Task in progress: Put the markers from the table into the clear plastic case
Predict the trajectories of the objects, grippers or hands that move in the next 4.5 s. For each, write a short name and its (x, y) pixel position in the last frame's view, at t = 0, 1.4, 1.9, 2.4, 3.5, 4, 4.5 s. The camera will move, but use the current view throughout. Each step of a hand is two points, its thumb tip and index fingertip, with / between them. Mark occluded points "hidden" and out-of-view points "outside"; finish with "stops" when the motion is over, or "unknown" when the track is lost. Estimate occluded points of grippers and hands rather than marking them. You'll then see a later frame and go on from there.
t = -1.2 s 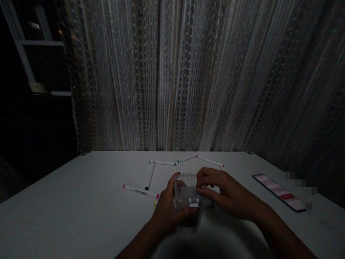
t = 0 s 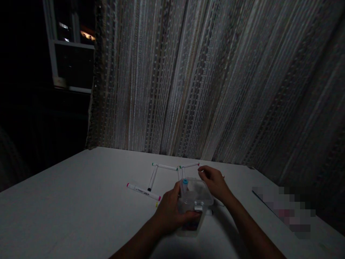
clear plastic case: (193, 207) (188, 205) (188, 204) (188, 204) (188, 201) (187, 202) (186, 205)
white marker with light blue cap: (185, 189) (180, 196) stops
white marker with yellow cap: (157, 205) hidden hidden hidden hidden (206, 173) (196, 182)
left hand: (198, 216)/(189, 191) (190, 215)/(186, 200) (188, 217)/(183, 197) (187, 218)/(183, 196) (186, 223)/(185, 191) stops
right hand: (200, 172)/(197, 173) (193, 197)/(191, 193) (193, 195)/(190, 195) (191, 200)/(188, 197) unknown

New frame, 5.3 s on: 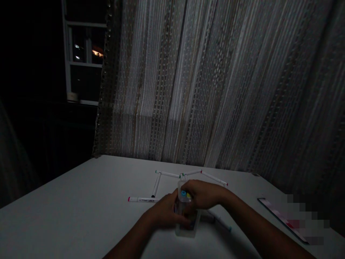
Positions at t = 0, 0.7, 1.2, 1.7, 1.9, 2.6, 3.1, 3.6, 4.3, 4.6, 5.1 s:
white marker with light blue cap: (183, 199) (183, 198) (181, 199) (180, 199) (180, 200) (182, 200) (182, 199) (182, 198) (182, 186) (182, 186) (184, 198)
white marker with purple cap: (206, 218) (206, 218) (203, 202) (199, 189) (198, 184) (225, 174) (195, 186) (195, 192) hidden hidden hidden
left hand: (188, 226)/(189, 195) (189, 227)/(189, 197) (189, 226)/(188, 202) (189, 225)/(188, 204) (189, 225)/(188, 204) (189, 228)/(188, 201) (189, 227)/(189, 195) stops
right hand: (189, 214)/(183, 208) (197, 175)/(196, 181) unknown

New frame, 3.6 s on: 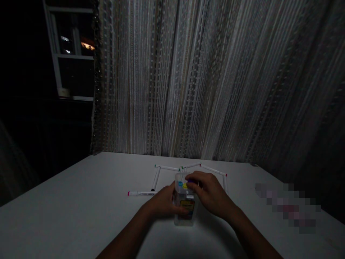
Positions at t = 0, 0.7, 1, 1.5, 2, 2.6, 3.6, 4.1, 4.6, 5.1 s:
white marker with light blue cap: (180, 190) (180, 178) (180, 178) (182, 189) stops
white marker with purple cap: (192, 183) hidden hidden hidden hidden hidden (191, 190) (191, 189) (190, 184) (179, 179)
white marker with light blue cap: (217, 211) (217, 211) (217, 211) (217, 211) (217, 211) (217, 211) (207, 184) (199, 173) (193, 183) (192, 186)
right hand: (188, 183)/(183, 183) (183, 188)/(177, 184) (182, 179)/(177, 176) (182, 188)/(178, 187) (182, 197)/(179, 190) (179, 196)/(180, 193) (203, 174)/(202, 172) (202, 160)/(202, 153) (193, 180)/(190, 182) (193, 183)/(189, 183)

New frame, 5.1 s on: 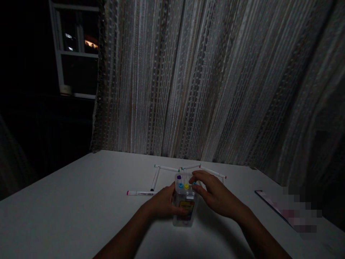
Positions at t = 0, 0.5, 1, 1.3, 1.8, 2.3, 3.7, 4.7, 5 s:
white marker with purple cap: (179, 180) (179, 179) (179, 179) (179, 177) hidden hidden (191, 191) (192, 191) hidden
white marker with yellow cap: (224, 186) (224, 186) (224, 186) (224, 186) hidden hidden (224, 187) (200, 169) (182, 176)
right hand: (194, 184)/(190, 185) (193, 183)/(191, 187) (188, 178)/(184, 177) (181, 178)/(177, 181) (191, 178)/(186, 181) (193, 182)/(188, 183) (221, 186)/(224, 189) (209, 157)/(207, 158) (182, 173)/(182, 180)

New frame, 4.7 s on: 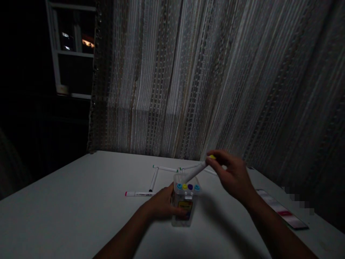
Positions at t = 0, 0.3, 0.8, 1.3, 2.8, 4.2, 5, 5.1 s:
white marker with yellow cap: (198, 169) (181, 176) (178, 183) stops
white marker with red cap: (212, 172) (212, 172) (212, 172) (212, 172) (212, 172) hidden (215, 155) (202, 159)
right hand: (207, 158)/(206, 159) (181, 174)/(181, 180) (177, 177)/(182, 189) (174, 174)/(182, 187) unknown

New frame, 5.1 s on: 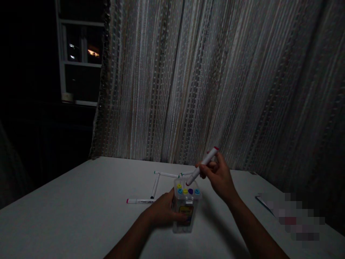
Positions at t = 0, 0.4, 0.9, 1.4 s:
white marker with red cap: (202, 166) (183, 178) hidden hidden
right hand: (200, 163)/(205, 155) (182, 176)/(184, 183) (183, 183)/(182, 191) (181, 184)/(182, 194)

